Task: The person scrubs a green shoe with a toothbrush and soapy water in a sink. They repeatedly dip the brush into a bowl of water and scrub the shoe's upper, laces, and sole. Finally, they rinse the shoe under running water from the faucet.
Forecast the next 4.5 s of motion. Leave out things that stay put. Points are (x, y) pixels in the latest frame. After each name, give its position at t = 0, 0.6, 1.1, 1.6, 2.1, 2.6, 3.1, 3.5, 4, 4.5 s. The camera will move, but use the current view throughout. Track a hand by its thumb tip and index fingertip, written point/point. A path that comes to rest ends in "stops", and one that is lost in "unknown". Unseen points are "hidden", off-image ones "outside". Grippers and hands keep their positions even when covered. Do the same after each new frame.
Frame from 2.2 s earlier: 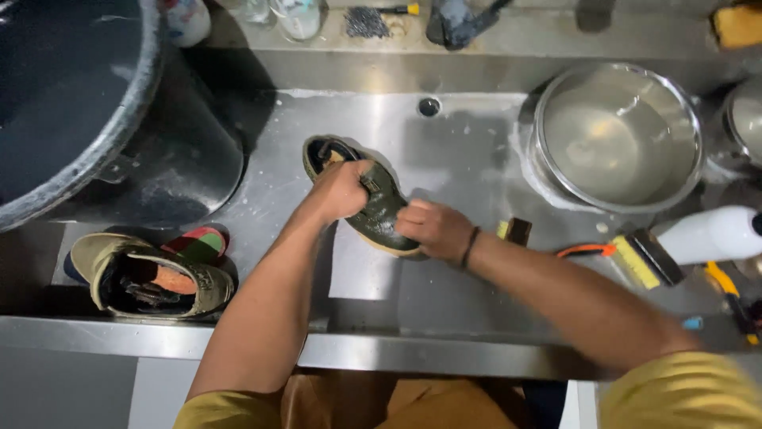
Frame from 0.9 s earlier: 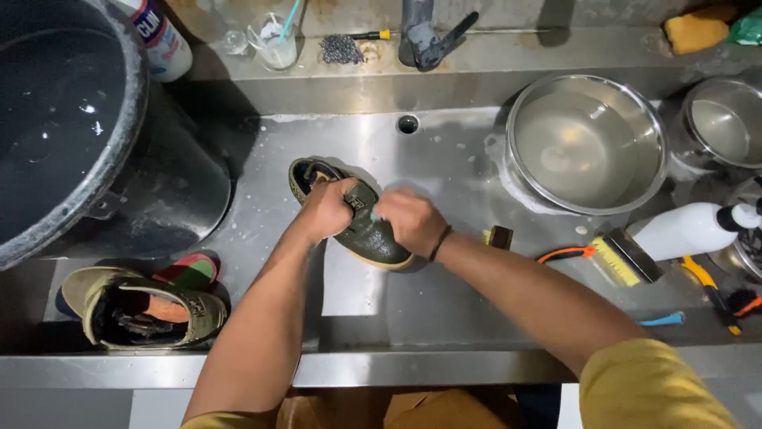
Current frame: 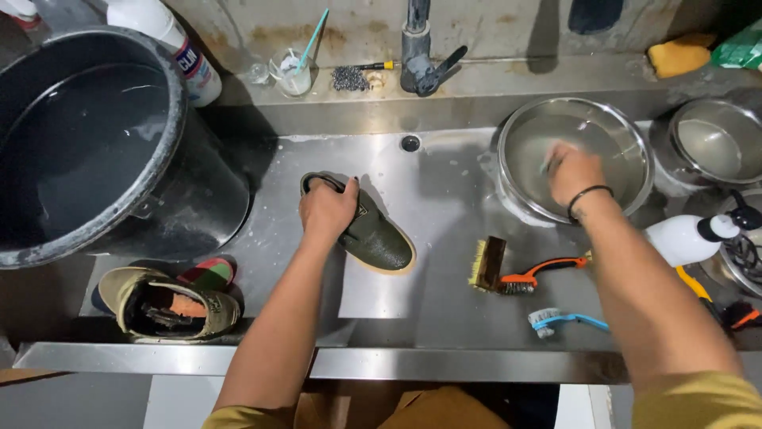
olive green sneaker with tan sole: (363, 229) (356, 239) (366, 237) (367, 249) (367, 255) stops
small teal toothbrush: (548, 164) (367, 243) (387, 265) (562, 160) (373, 242) (374, 256) (391, 214) (374, 252) (393, 204) (392, 212)
left hand: (347, 177)/(324, 186) (337, 200)/(343, 198) (344, 199)/(343, 190) (348, 210)/(362, 195) (360, 212)/(374, 201) (361, 206)/(372, 195) (358, 205)/(371, 192) (350, 206)/(366, 191) (352, 205)/(366, 192) (357, 208)/(371, 196)
right hand: (551, 174)/(548, 166) (373, 241)/(367, 245) (394, 261)/(386, 267) (562, 161)/(562, 153) (375, 244)/(370, 241) (387, 254)/(367, 252) (406, 216)/(390, 211) (385, 256)/(369, 254) (402, 205)/(392, 200) (403, 211)/(390, 208)

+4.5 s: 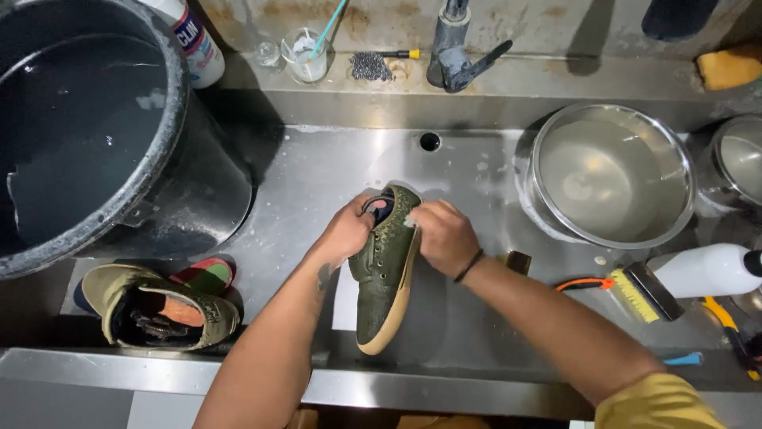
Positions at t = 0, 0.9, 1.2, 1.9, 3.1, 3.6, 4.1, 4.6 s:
small teal toothbrush: (410, 220) (584, 174) (400, 214) (388, 241) (394, 233) (389, 236) (581, 195) (392, 239)
left hand: (373, 215)/(388, 202) (377, 245)/(387, 191) (385, 247)/(393, 197) (383, 240)/(391, 201) (383, 242)/(390, 203) (384, 237)/(391, 201) (382, 244)/(392, 206) (382, 242)/(390, 232)
right hand: (422, 221)/(407, 216) (576, 174)/(586, 170) (410, 208)/(397, 207) (398, 241)/(383, 238) (399, 226)/(387, 223) (400, 231)/(380, 225) (591, 198)/(582, 194) (404, 237)/(387, 239)

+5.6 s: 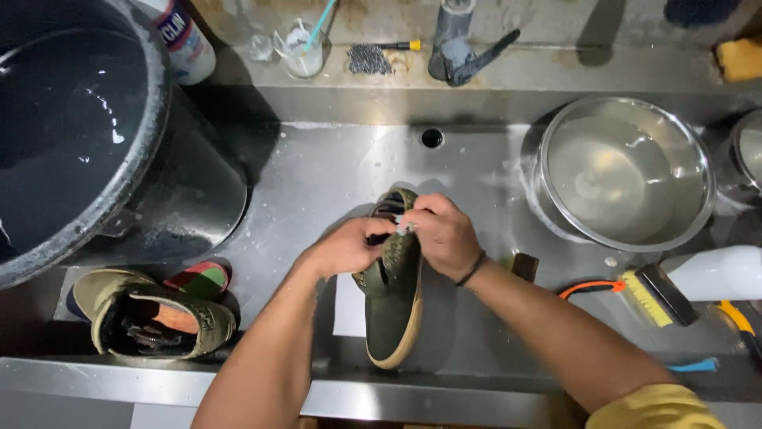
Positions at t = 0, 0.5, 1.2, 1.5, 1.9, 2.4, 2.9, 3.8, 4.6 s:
small teal toothbrush: (405, 225) (413, 221) (416, 217) (422, 205) (572, 173) (492, 204) (386, 246) (512, 178) (418, 222)
left hand: (392, 247)/(407, 227) (395, 251)/(410, 234) (384, 254)/(418, 222) (384, 253)/(408, 222) (366, 220)/(381, 200) (370, 236)/(393, 213) (374, 231)/(393, 215) (388, 245)/(388, 227) (406, 250)/(401, 229)
right hand: (417, 217)/(401, 223) (424, 214)/(412, 217) (416, 221)/(403, 222) (431, 205)/(424, 201) (579, 174)/(569, 171) (388, 224)/(378, 235) (386, 234)/(375, 244) (522, 190)/(520, 167) (420, 217)/(417, 211)

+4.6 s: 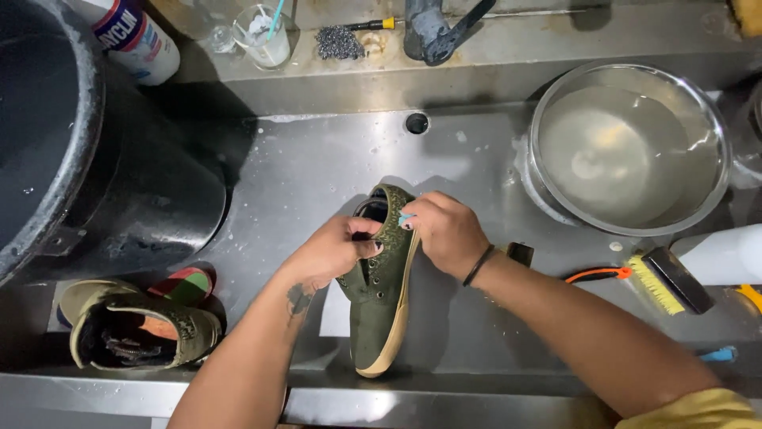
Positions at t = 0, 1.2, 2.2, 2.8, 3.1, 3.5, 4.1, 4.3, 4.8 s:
small teal toothbrush: (406, 220) (387, 244) (385, 255) (532, 142) (581, 146) (397, 226) (384, 258) hidden hidden
left hand: (391, 253)/(387, 230) (386, 255)/(389, 237) (389, 257)/(392, 240) (382, 255)/(386, 234) (374, 243)/(385, 236) (375, 245)/(382, 234) (377, 250)/(383, 236) stops
right hand: (407, 216)/(405, 209) (398, 247)/(388, 250) (392, 266)/(386, 270) (540, 155)/(535, 129) (562, 155)/(560, 148) (403, 226)/(400, 227) (385, 251)/(390, 263) (382, 256)/(385, 266) (385, 253)/(384, 264)

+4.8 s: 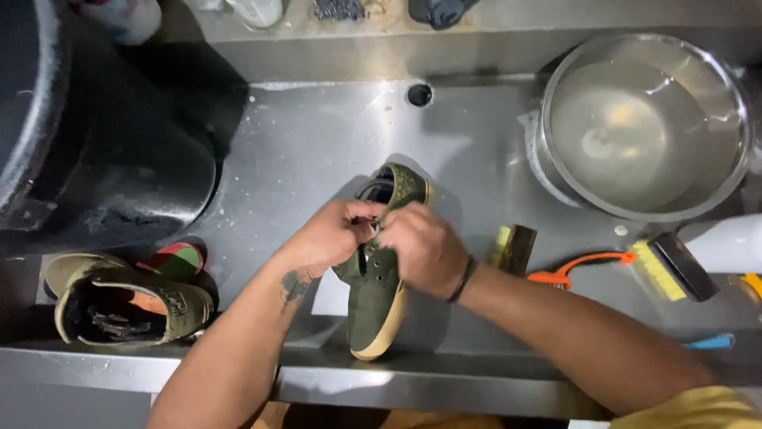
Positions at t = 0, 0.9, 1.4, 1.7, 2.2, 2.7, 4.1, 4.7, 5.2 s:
small teal toothbrush: hidden (408, 206) (375, 239) (380, 237) (380, 239) (376, 246) (453, 173) (613, 118) (414, 209)
left hand: (382, 228)/(392, 209) (381, 256)/(369, 239) (384, 262)/(372, 247) (388, 262)/(375, 247) (383, 267)/(374, 251) (384, 267)/(378, 252) (369, 238)/(381, 241) (381, 251)/(375, 243) (403, 275)/(390, 237)
right hand: (384, 233)/(383, 244) (414, 204)/(405, 194) (380, 256)/(365, 255) (384, 235)/(375, 232) (385, 232)/(376, 233) (381, 238)/(375, 241) (465, 160)/(449, 168) (609, 120)/(608, 108) (428, 200)/(417, 202)

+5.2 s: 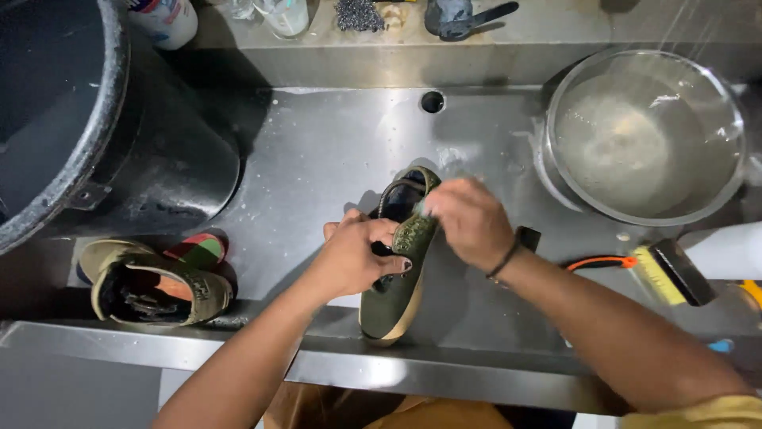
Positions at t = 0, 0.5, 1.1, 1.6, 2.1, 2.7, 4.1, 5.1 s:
olive green sneaker with tan sole: (398, 256) (397, 256) (391, 248) (387, 246) (381, 249) (392, 251) (381, 252) (384, 254)
small teal toothbrush: (423, 209) (420, 214) (493, 145) (482, 161) (409, 198) (432, 210) hidden (377, 229)
left hand: (410, 270)/(399, 235) (400, 265)/(389, 245) (385, 267)/(388, 205) (402, 241)/(396, 182) (394, 233)/(391, 188) (403, 233)/(416, 191) (372, 251)/(395, 202) (390, 247)/(395, 192)
right hand: (435, 201)/(425, 203) (433, 203)/(413, 209) (513, 139)/(493, 145) (497, 163)/(487, 151) (411, 199)/(404, 186) (432, 204)/(433, 214) (671, 142)/(662, 127) (385, 232)/(377, 235)

